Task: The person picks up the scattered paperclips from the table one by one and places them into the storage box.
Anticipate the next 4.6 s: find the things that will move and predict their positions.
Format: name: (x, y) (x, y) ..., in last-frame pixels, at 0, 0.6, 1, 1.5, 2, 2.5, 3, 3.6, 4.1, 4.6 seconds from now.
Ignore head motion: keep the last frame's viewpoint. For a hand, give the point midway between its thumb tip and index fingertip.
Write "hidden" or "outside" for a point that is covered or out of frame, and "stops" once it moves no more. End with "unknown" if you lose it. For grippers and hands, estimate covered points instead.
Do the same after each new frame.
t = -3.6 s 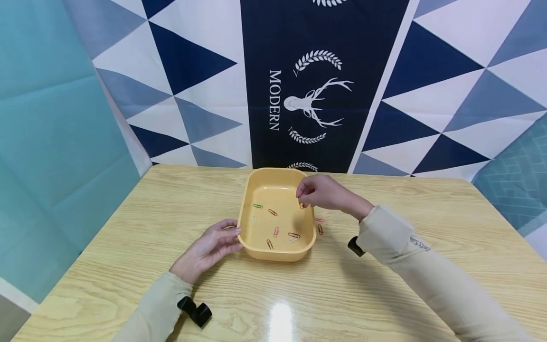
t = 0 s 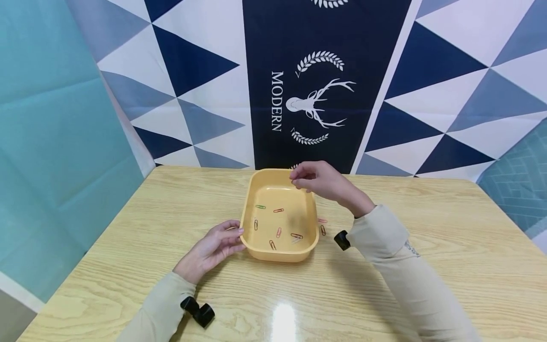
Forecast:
red paperclip: (323, 230) (323, 230) (323, 230) (323, 230) (323, 230) (323, 230) (323, 230) (330, 227) (333, 228) (335, 229)
right hand: (301, 182) (312, 191) (322, 191) (330, 202) (332, 207) (334, 218) (333, 224) (340, 229) (344, 230) (345, 229)

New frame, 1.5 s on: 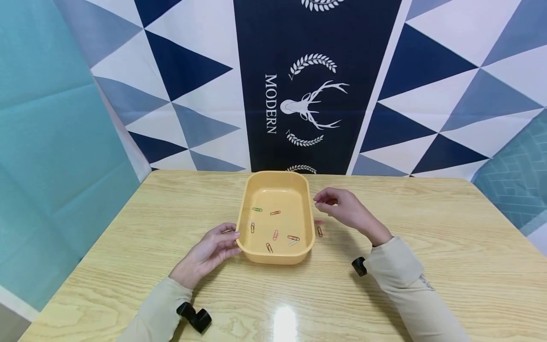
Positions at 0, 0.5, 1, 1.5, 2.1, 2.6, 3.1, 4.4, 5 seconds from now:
red paperclip: (320, 231) (320, 231) (320, 231) (319, 232) (326, 228) (329, 229) (331, 231) (331, 227) (332, 216)
right hand: (325, 203) (328, 209) (330, 219) (329, 225) (336, 230) (340, 231) (341, 230) (338, 226) (341, 216)

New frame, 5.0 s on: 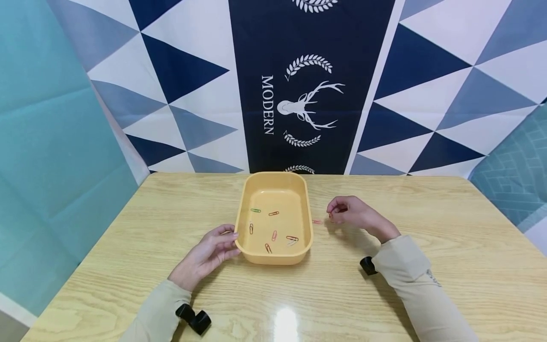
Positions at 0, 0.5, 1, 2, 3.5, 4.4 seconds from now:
red paperclip: (330, 216) (333, 213) (327, 210) (294, 200) (266, 194) (264, 218)
right hand: (339, 216) (340, 210) (334, 207) (303, 197) (274, 192) (275, 191)

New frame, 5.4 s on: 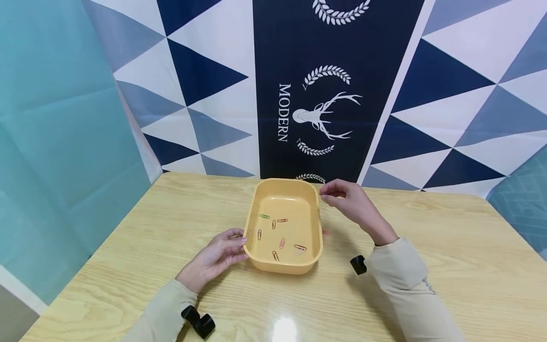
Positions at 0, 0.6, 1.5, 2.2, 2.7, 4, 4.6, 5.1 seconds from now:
pink paperclip: (326, 232) (326, 232) (327, 232) (337, 229) (340, 228) (333, 222) (322, 227) (304, 213)
right hand: (330, 193) (337, 201) (337, 228) (347, 228) (347, 227) (342, 216) (334, 218) (315, 208)

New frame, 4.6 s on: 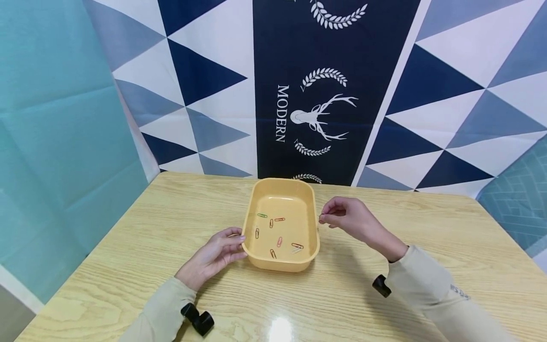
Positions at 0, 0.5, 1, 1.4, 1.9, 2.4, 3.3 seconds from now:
pink paperclip: (319, 225) (302, 212) (283, 200) (278, 198) (273, 199) (258, 218) (258, 218)
right hand: (330, 217) (312, 207) (293, 196) (287, 192) (282, 195) (289, 197) (320, 215)

